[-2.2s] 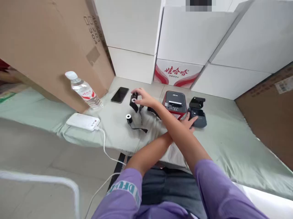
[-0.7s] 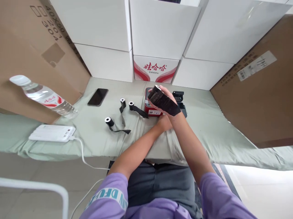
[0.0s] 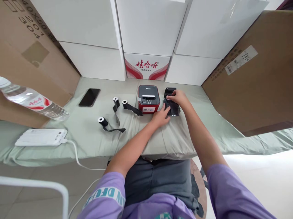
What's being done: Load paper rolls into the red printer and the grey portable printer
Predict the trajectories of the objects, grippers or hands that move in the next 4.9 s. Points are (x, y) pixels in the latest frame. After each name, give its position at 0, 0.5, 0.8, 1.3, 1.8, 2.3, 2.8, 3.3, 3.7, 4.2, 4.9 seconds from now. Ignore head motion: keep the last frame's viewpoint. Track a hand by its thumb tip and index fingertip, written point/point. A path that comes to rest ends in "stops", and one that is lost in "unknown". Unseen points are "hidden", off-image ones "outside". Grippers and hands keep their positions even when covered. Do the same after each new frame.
left hand: (169, 117)/(170, 107) (169, 117)/(170, 107) (168, 117)/(170, 107) (168, 117)/(169, 105) (168, 116)/(168, 103) (165, 115)/(168, 104) (166, 115)/(168, 103) (166, 115)/(168, 103) (166, 116)/(168, 103) (165, 114)/(163, 102) (163, 113)/(164, 103)
right hand: (167, 97)/(171, 97) (167, 98)/(171, 96) (173, 99)/(171, 97) (173, 98)/(170, 97) (176, 103)/(174, 96) (177, 104)/(176, 93) (176, 103)/(177, 94) (176, 103)/(175, 95) (175, 104)/(175, 95) (177, 102)/(176, 96) (177, 101)/(175, 98)

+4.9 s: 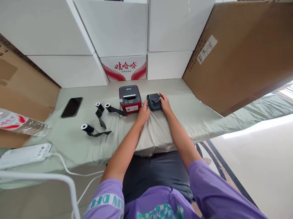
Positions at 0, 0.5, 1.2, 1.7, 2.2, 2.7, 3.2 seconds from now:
grey portable printer: (154, 102) (153, 101) (154, 91) stops
left hand: (148, 109)/(147, 100) (148, 109)/(147, 99) (149, 110)/(148, 100) (118, 98)/(115, 93) (119, 101)/(117, 96) (117, 79)/(116, 78) (123, 94)/(123, 88)
right hand: (158, 96)/(158, 93) (149, 108)/(160, 93) (150, 97)/(161, 89) (151, 95)/(160, 86) (153, 95)/(161, 88) (156, 95)/(163, 87) (158, 94)/(163, 88)

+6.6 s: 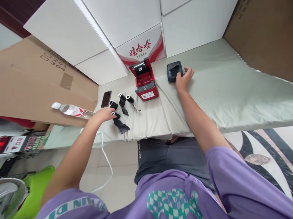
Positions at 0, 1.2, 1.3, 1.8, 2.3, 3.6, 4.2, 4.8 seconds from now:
grey portable printer: (174, 71) (175, 72) (175, 72) (175, 72) (174, 72) (174, 72) (175, 72) (176, 92)
black paper roll: (115, 116) (141, 78) (142, 80) (145, 82) hidden hidden hidden hidden
left hand: (117, 117)/(115, 114) (140, 79)/(140, 76) (140, 81)/(141, 78) (141, 82)/(145, 81) unknown
right hand: (180, 73)/(183, 68) (179, 75)/(183, 69) (179, 75)/(183, 69) (179, 76)/(183, 69) (180, 76)/(184, 69) (181, 76)/(184, 69) (174, 75)/(182, 68) (172, 102)/(184, 87)

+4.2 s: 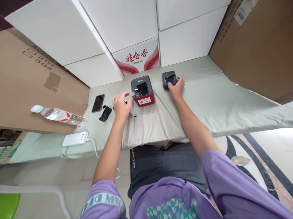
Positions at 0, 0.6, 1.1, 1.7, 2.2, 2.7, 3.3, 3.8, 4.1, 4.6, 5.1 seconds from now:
grey portable printer: (169, 80) (173, 99) (172, 105) stops
paper roll with dark tail and white inner layer: hidden hidden hidden hidden (170, 102) (173, 101) (135, 113) (107, 122) stops
black paper roll: (117, 103) (117, 103) (117, 103) (117, 103) (117, 103) (117, 103) (117, 103) (115, 102) (116, 103) (115, 106) (164, 134)
left hand: (129, 98)/(130, 94) (166, 112)/(166, 98) (164, 117)/(165, 103) (162, 117)/(164, 102) (159, 106)/(160, 96) (169, 102)/(172, 99) unknown
right hand: (169, 83)/(176, 77) (168, 108)/(179, 94) (166, 115)/(178, 103) (167, 115)/(178, 103) (167, 116)/(178, 103) (167, 116)/(179, 103) (167, 116)/(179, 102) (167, 116)/(180, 102) (167, 116)/(179, 103) (168, 116)/(180, 102) (162, 138)/(159, 128)

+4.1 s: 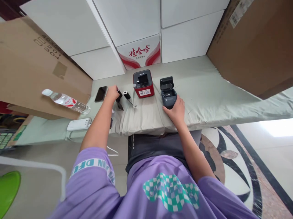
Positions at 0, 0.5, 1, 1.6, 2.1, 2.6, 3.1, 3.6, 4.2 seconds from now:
grey portable printer: (168, 96) (170, 96) (169, 97) (169, 97) (169, 97) (167, 99) (167, 99) (166, 97) (170, 84)
black paper roll: (119, 93) (119, 92) (161, 118) (169, 92) (170, 93) hidden hidden hidden hidden
left hand: (118, 96)/(119, 91) (119, 94)/(113, 91) (159, 122)/(157, 116) (168, 134)/(169, 131) (167, 132)/(169, 130) (164, 129)/(168, 130) (169, 133)/(173, 135) stops
right hand: (165, 107)/(176, 96) (165, 107)/(177, 95) (159, 122)/(157, 114) (172, 93)/(168, 89) (169, 93)/(169, 92) (169, 89)/(167, 89) (168, 95)/(167, 95) (164, 106)/(174, 90) (152, 86)/(154, 73)

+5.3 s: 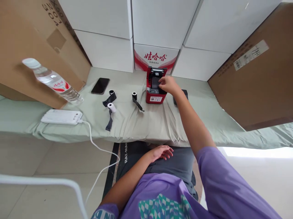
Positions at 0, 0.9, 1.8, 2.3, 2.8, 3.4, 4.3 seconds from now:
black paper roll: (155, 83) (154, 85) (119, 96) stops
black paper roll: (113, 95) (113, 95) (113, 95) (111, 97) (122, 88) (140, 74) (156, 84)
left hand: (171, 148)/(172, 152) (173, 155)/(177, 160) (173, 158)/(172, 162) (171, 157)/(171, 160) stops
right hand: (161, 86)/(158, 82) (155, 88)/(153, 85) (121, 96)/(116, 93) (110, 93)/(108, 92) unknown

